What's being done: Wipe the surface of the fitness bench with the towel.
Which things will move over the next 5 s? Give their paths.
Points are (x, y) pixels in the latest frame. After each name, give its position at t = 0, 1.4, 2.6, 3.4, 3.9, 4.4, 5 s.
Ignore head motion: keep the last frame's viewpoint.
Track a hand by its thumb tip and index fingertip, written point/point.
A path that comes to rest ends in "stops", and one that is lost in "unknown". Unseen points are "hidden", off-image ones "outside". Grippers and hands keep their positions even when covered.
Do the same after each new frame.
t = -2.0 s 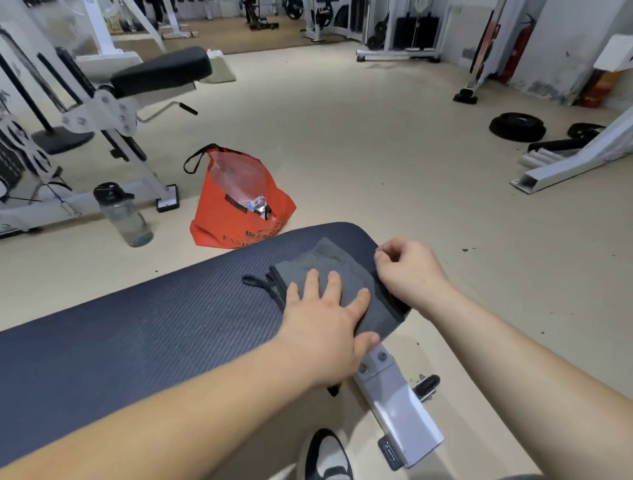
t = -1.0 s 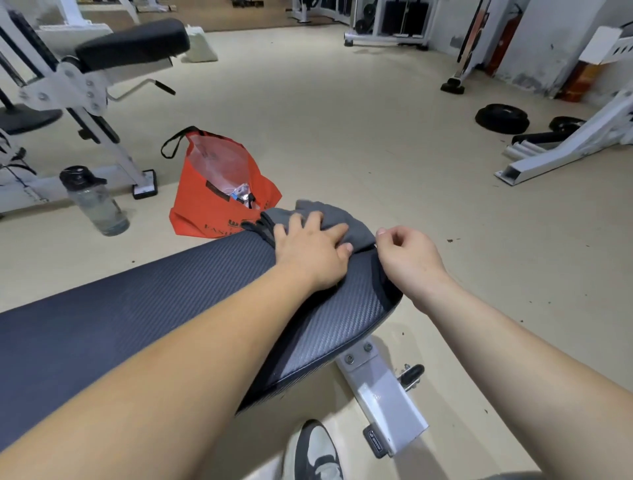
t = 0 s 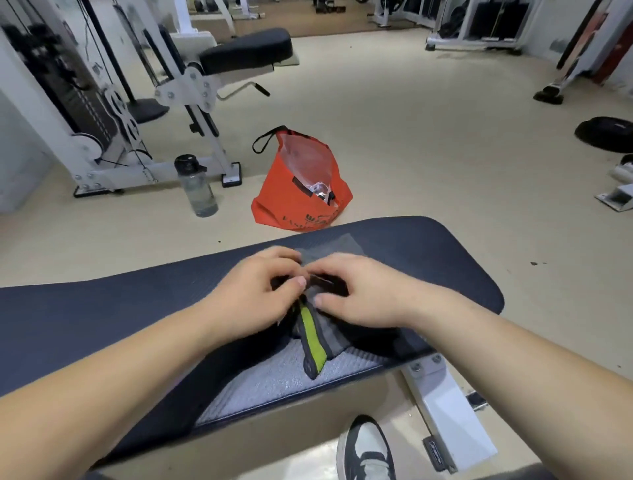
gray towel with green stripe: (326, 302) (219, 303) (212, 279) (198, 325) (165, 301) (69, 306) (31, 373)
left hand: (300, 281)/(310, 282) (162, 307)/(174, 292) (56, 367)/(82, 357) (19, 409)/(54, 385) outside/(40, 371) outside outside
right hand: (315, 298)/(304, 271) (200, 318)/(207, 283) (169, 287)/(201, 251) (155, 351)/(177, 302) (129, 319)/(152, 274) (23, 328)/(75, 299) outside/(41, 346)

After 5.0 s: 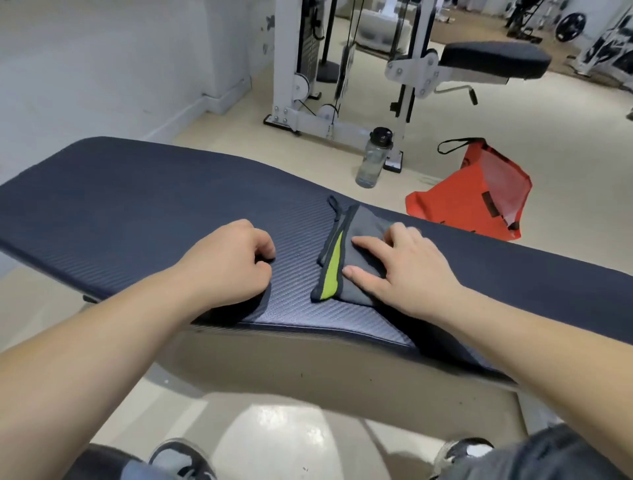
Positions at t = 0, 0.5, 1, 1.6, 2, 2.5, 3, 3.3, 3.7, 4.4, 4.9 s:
gray towel with green stripe: (361, 255) (290, 213) (308, 216) (187, 263) (260, 200) (105, 218) (131, 218) (147, 196) (137, 153) outside (88, 281)
left hand: (260, 260)/(275, 261) (197, 253)/(215, 248) (191, 252)/(209, 249) (103, 263)/(120, 245) (103, 263)/(118, 250) (22, 257)/(34, 257) (107, 241)/(123, 208) (178, 224)/(169, 195) (162, 174)/(163, 158) (24, 225)/(14, 221) (163, 309)/(145, 298)
right hand: (348, 267)/(358, 238) (257, 223)/(279, 203) (290, 221)/(303, 199) (163, 286)/(178, 248) (247, 203)/(265, 184) (62, 246)/(84, 212) (117, 198)/(123, 175) (197, 172)/(185, 168) (157, 148)/(153, 144) (86, 199)/(85, 187) (194, 273)/(201, 294)

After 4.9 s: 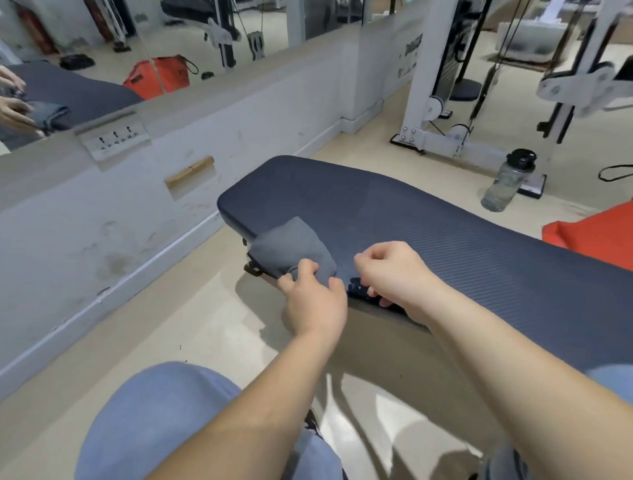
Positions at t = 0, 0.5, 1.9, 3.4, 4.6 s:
gray towel with green stripe: (292, 252) (486, 339) outside outside (464, 206)
left hand: (331, 281)/(320, 271) (569, 386)/(537, 381) outside outside (365, 201)/(373, 201)
right hand: (363, 258)/(362, 275) (601, 380)/(595, 408) outside outside (429, 175)/(429, 192)

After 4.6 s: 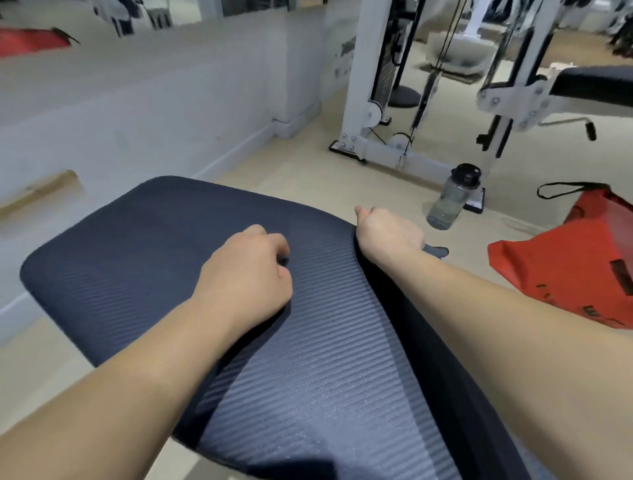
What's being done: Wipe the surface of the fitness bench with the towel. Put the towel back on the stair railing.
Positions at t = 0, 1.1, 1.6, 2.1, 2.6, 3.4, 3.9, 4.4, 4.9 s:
gray towel with green stripe: (415, 249) (220, 183) (115, 185) (86, 247) (331, 435) (577, 377) hidden hidden hidden
left hand: (273, 261)/(289, 256) (143, 228)/(149, 218) (33, 242)/(50, 236) (70, 263)/(78, 237) (257, 436)/(257, 424) (576, 283)/(602, 319) unknown
right hand: (369, 207)/(370, 227) (219, 175)/(230, 189) (79, 215)/(81, 213) (109, 229)/(114, 241) (319, 371)/(325, 415) (596, 339)/(574, 346) unknown

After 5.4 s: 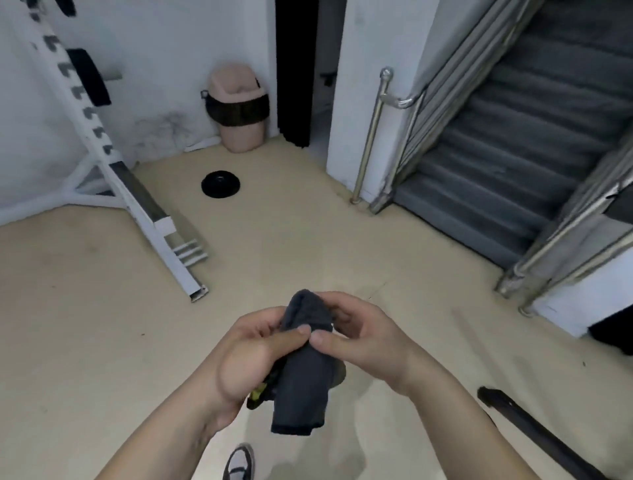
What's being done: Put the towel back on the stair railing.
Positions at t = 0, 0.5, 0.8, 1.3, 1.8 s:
gray towel with green stripe: (302, 364) (463, 231) (516, 197) (565, 150) outside
left hand: (307, 327)/(319, 331) (444, 200)/(449, 213) (517, 178)/(523, 186) (574, 141)/(581, 137) outside
right hand: (312, 336)/(307, 303) (483, 203)/(468, 213) (556, 177)/(530, 184) (591, 164)/(564, 172) outside

